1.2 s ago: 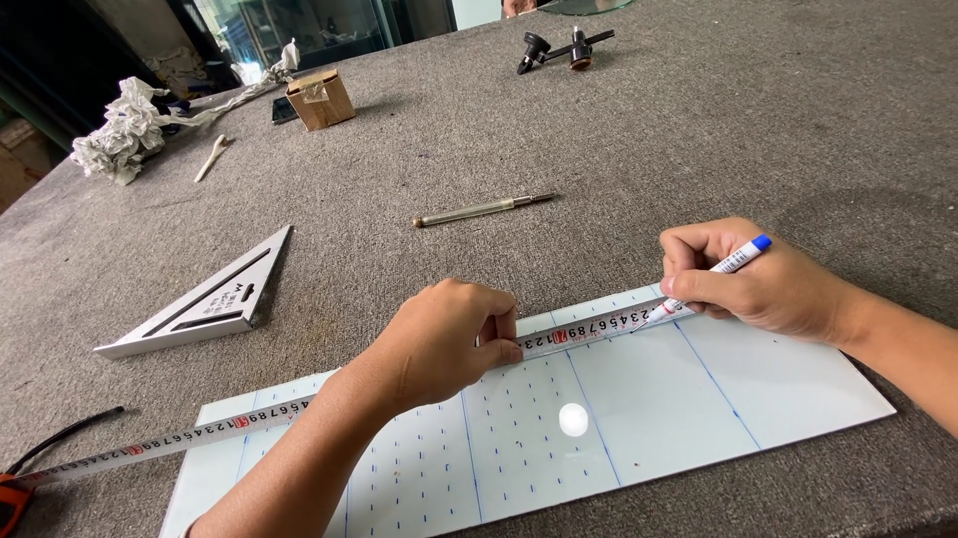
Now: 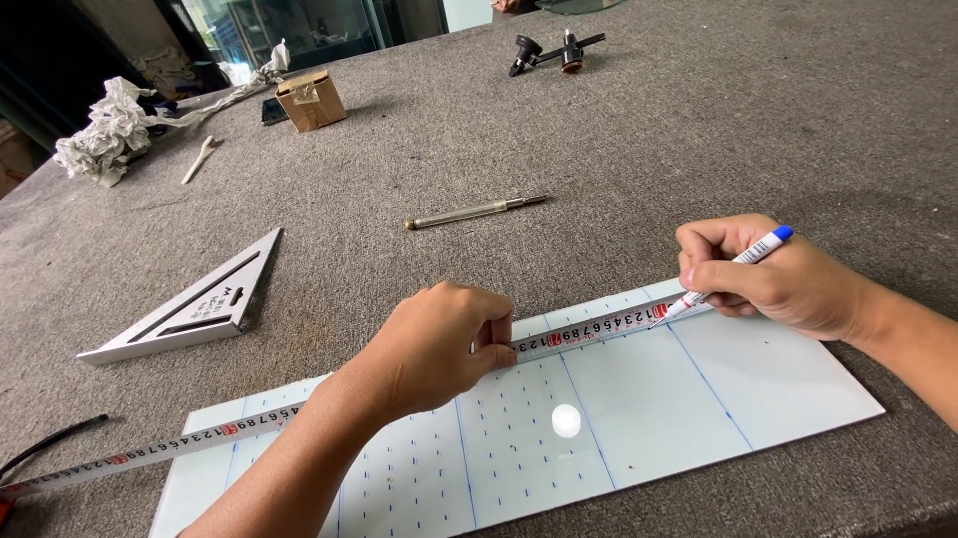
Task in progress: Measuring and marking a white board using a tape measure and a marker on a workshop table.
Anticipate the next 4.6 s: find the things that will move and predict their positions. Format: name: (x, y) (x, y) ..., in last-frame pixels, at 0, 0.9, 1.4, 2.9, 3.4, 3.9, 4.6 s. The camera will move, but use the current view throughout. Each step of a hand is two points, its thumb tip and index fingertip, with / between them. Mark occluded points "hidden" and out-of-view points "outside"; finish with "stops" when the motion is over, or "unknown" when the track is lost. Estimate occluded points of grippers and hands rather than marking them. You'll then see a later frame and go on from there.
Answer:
white marker with blue end: (724, 275) (731, 272) (729, 273) hidden hidden (839, 98) (819, 271)
orange and black tape measure: (287, 412) (282, 415) (281, 417) (339, 373) (339, 373) (339, 373) (351, 407)

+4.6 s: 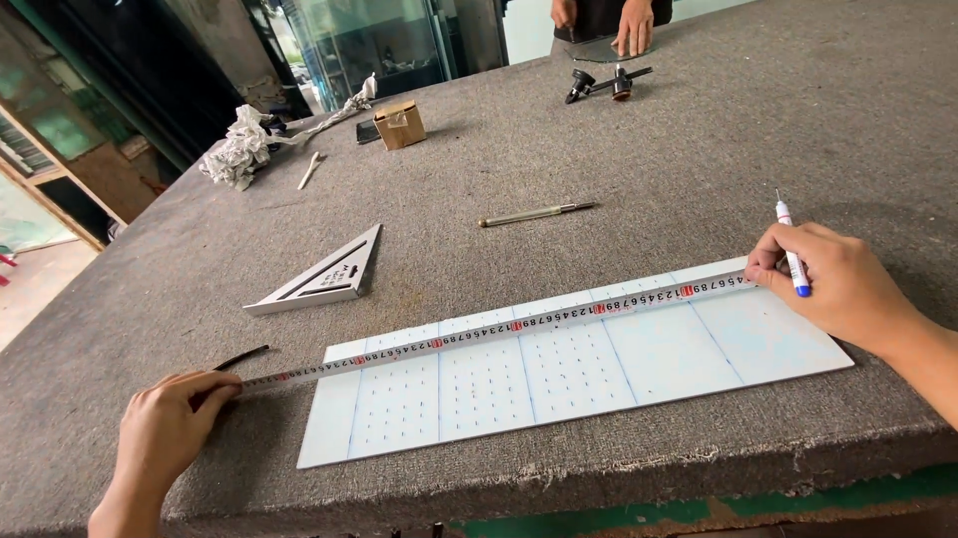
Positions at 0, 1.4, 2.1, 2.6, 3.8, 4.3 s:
white marker with blue end: (790, 248) (789, 253) (853, 222) (823, 215) (689, 290) (688, 292)
orange and black tape measure: (437, 342) (436, 348) (384, 332) (384, 332) (431, 298) (434, 298)
left hand: (230, 390)/(238, 383) (219, 402)/(222, 401) (531, 313)/(528, 275) (583, 324)/(572, 299) (571, 320)/(552, 320) (571, 321)/(553, 320)
right hand: (755, 278)/(764, 272) (747, 291)/(760, 281) (789, 252)/(819, 252) (855, 190)/(834, 212) (653, 286)/(694, 292) (652, 286)/(692, 293)

